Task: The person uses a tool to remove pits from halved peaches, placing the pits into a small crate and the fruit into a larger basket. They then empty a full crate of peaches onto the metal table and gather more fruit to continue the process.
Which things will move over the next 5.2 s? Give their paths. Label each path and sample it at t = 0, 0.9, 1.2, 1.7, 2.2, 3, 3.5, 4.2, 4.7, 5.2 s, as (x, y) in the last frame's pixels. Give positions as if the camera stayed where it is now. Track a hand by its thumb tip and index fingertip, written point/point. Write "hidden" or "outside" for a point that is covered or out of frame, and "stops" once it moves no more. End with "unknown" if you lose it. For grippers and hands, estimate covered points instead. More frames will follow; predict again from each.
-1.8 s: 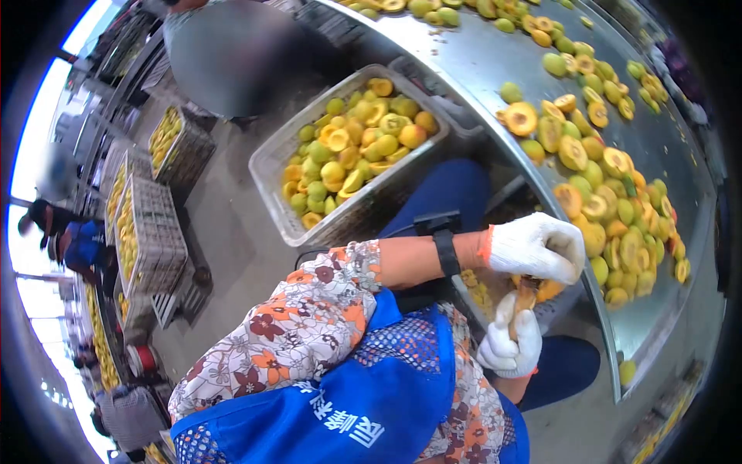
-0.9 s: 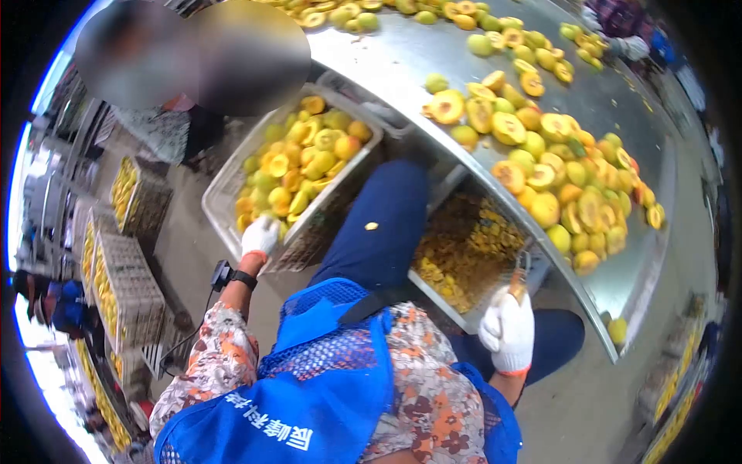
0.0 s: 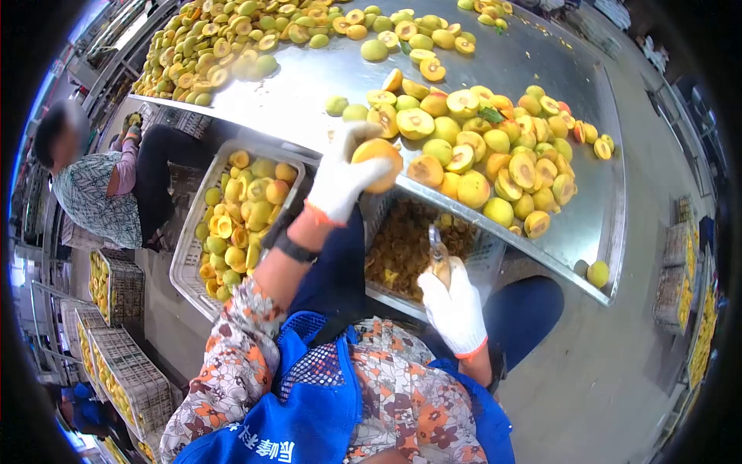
wooden-handled pitting tool: (439, 258) (426, 268) (430, 269) (429, 278) (437, 277) (423, 284) (421, 278) (423, 291) (421, 279) (445, 263)
orange peach half: (378, 165) (423, 239) (414, 241) (426, 248) (435, 240) (432, 257) (433, 250) (435, 261) (434, 254) (359, 202)
left hand: (387, 160)/(382, 140) (413, 218)/(428, 219) (397, 196)/(429, 225) (419, 220)/(432, 235) (437, 240)/(442, 217) (437, 234)/(435, 249) (431, 230)/(439, 234) (435, 236)/(440, 246) (435, 228)/(443, 245) (333, 174)/(361, 179)
right hand: (424, 278)/(434, 265) (409, 293)/(424, 273) (418, 283)/(436, 269) (416, 294)/(433, 284) (422, 290)/(436, 273) (415, 297)/(415, 303) (417, 288)/(417, 297) (417, 303)/(416, 314) (421, 295)/(411, 309) (434, 286)/(433, 290)

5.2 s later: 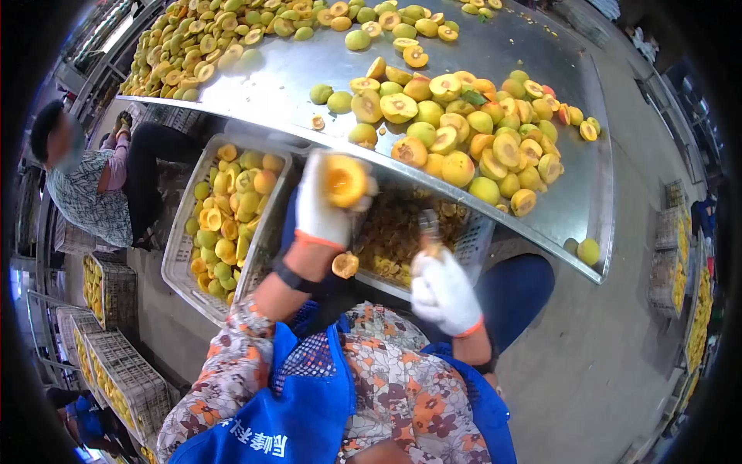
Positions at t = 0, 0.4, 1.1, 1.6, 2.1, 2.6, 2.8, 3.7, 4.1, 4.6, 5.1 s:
wooden-handled pitting tool: (431, 238) (460, 253) (445, 246) (428, 237) (422, 253) (417, 254) (411, 245) (411, 267) (423, 271) (452, 258) (467, 260)
orange peach half: (344, 181) (226, 202) hidden hidden hidden hidden hidden hidden hidden hidden hidden
orange peach half: (409, 152) (409, 152) (404, 146) (419, 206) (421, 211) (428, 228) (422, 223) hidden hidden hidden hidden
yellow peach half: (368, 106) (368, 106) (368, 106) (368, 106) (368, 106) (368, 106) (368, 106) (365, 99) (364, 95) (442, 221) (460, 234)
left hand: (318, 154)/(346, 159) (235, 199)/(223, 190) (417, 151)/(408, 129) (412, 184)/(426, 182) (424, 195)/(431, 204) (425, 196)/(440, 215) (413, 187)/(440, 214) (369, 112)/(359, 91) (370, 99)/(353, 82) (441, 201)/(454, 190) (445, 194)/(466, 192)
right hand: (421, 262)/(420, 266) (450, 270)/(449, 270) (429, 269)/(438, 263) (413, 257)/(432, 242) (409, 265)/(407, 260) (415, 269)/(406, 280) (413, 265)/(400, 282) (403, 291)/(416, 284) (416, 286)/(429, 282) (432, 275)/(449, 261) (446, 280)/(469, 269)

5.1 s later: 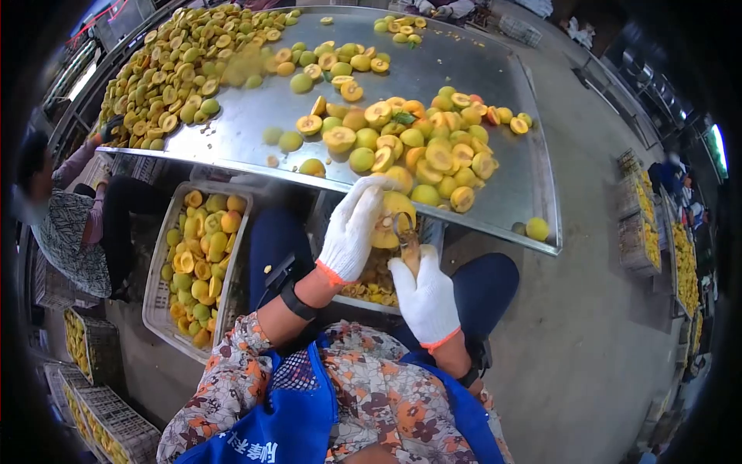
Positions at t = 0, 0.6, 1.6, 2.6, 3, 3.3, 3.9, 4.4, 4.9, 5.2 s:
wooden-handled pitting tool: (408, 246) (402, 246) (397, 265) (379, 258) (381, 265) (382, 270) (384, 244) (384, 246) (396, 240) (379, 249)
yellow peach half: (392, 219) (401, 213) (408, 240) (301, 210) hidden hidden hidden hidden hidden hidden
yellow-green peach half: (339, 139) (339, 139) (339, 139) (339, 139) (339, 139) (343, 135) (344, 163) (367, 218) (359, 229) (367, 231)
left hand: (375, 192)/(395, 189) (388, 199)/(395, 187) (397, 217)/(408, 223) (278, 189)/(298, 189) (230, 203)/(221, 195) (348, 138)/(335, 127) (343, 166)/(346, 145) (357, 196)/(370, 193) (354, 202)/(366, 205) (361, 206)/(373, 210)
right hand: (393, 266)/(412, 254) (391, 263)/(408, 249) (392, 281)/(390, 288) (376, 281)/(376, 291) (378, 285)/(383, 288) (376, 285)/(386, 287) (376, 259)/(384, 255) (371, 258)/(386, 249) (387, 258)/(388, 263) (370, 269)/(380, 259)

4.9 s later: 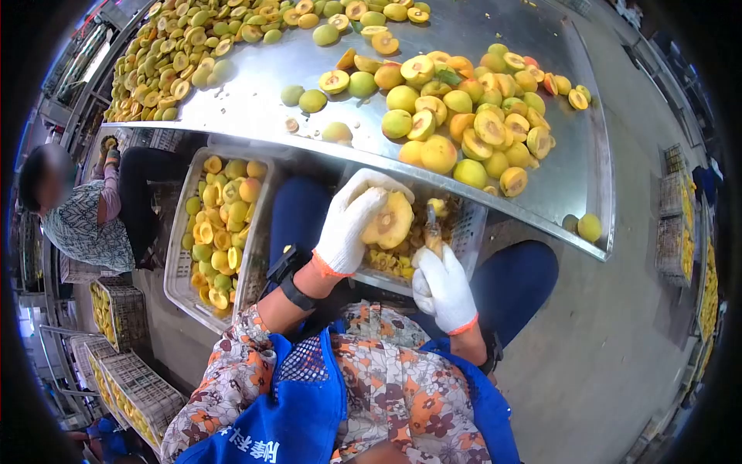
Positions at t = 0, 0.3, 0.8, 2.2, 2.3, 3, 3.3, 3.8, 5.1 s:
wooden-handled pitting tool: (432, 233) (411, 242) (414, 254) (425, 254) (423, 265) (398, 268) (384, 280) (383, 259) (372, 260)
yellow-green peach half: (387, 219) (397, 222) (406, 226) (418, 218) (416, 224) (395, 229) (386, 238) (386, 226) (376, 236)
left hand: (381, 188)/(398, 190) (391, 193)/(406, 196) (412, 204)/(414, 209) (427, 212)/(430, 203) (430, 222)/(429, 213) (403, 217)/(400, 212) (395, 218)/(391, 212) (386, 211)/(398, 212) (379, 208)/(402, 219)
right hand: (420, 256)/(420, 261) (398, 266)/(412, 252) (396, 274)/(411, 254) (410, 280)/(407, 269) (414, 275)/(412, 276) (397, 274)/(391, 288) (389, 274)/(386, 287) (384, 273)/(380, 286) (375, 273)/(368, 291)

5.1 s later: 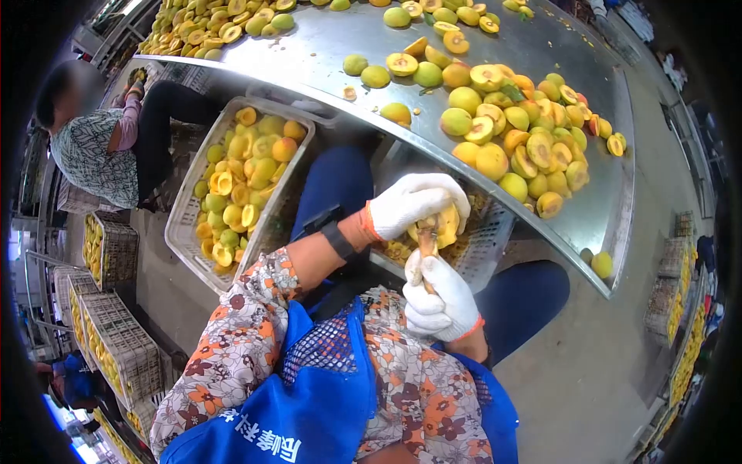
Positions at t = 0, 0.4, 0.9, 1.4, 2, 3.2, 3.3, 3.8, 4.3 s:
wooden-handled pitting tool: (427, 247) (465, 245) (452, 248) (480, 231) (462, 241) (478, 262) (473, 259) (473, 265) (497, 226)
yellow-green peach half: (436, 224) (290, 171) hidden hidden hidden hidden hidden hidden hidden
yellow-green peach half: (456, 122) (456, 122) (455, 122) (446, 160) (463, 205) hidden hidden hidden hidden
large yellow-orange peach half: (492, 161) (492, 161) (492, 161) (492, 161) (492, 161) (492, 161) (492, 161) (498, 155) (482, 193)
left hand: (449, 198)/(461, 214) (286, 156)/(292, 152) (454, 132)/(454, 107) (463, 146)/(471, 147) (477, 180)/(482, 198) (294, 140)/(281, 133) (343, 133)/(333, 122) (494, 171)/(499, 150) (472, 153)/(494, 170)
right hand: (425, 260)/(418, 277) (451, 264)/(451, 268) (438, 267)/(439, 270) (462, 248)/(474, 239) (444, 253)/(459, 238) (465, 280)/(464, 284) (462, 277)/(461, 282) (460, 280)/(458, 285) (480, 242)/(498, 231)

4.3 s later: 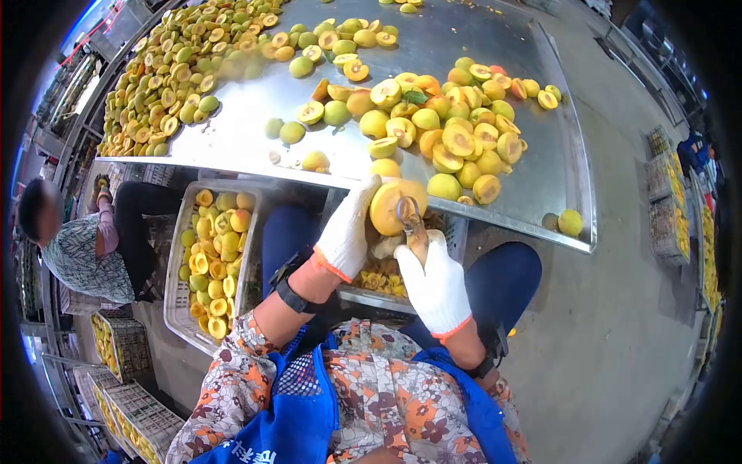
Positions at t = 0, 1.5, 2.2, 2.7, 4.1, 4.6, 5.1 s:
wooden-handled pitting tool: (415, 233) (395, 277) (386, 272) (381, 284) (391, 271) (401, 275) (399, 259)
large yellow-orange peach half: (398, 206) (391, 246) (393, 247) (391, 260) (234, 237) hidden hidden
small yellow peach half: (314, 161) (314, 161) (314, 161) (314, 161) (314, 161) (321, 161) (332, 160)
left hand: (367, 176)/(399, 182) (401, 234)/(413, 240) (393, 221)/(400, 229) (401, 235)/(399, 254) (220, 227)/(228, 224) (330, 154)/(316, 140) (316, 159)/(326, 138)
right hand: (400, 254)/(420, 238) (391, 301)/(389, 308) (382, 292)/(378, 305) (377, 307)/(376, 317) (388, 295)/(386, 305) (393, 299)/(395, 301) (385, 283)/(394, 279)

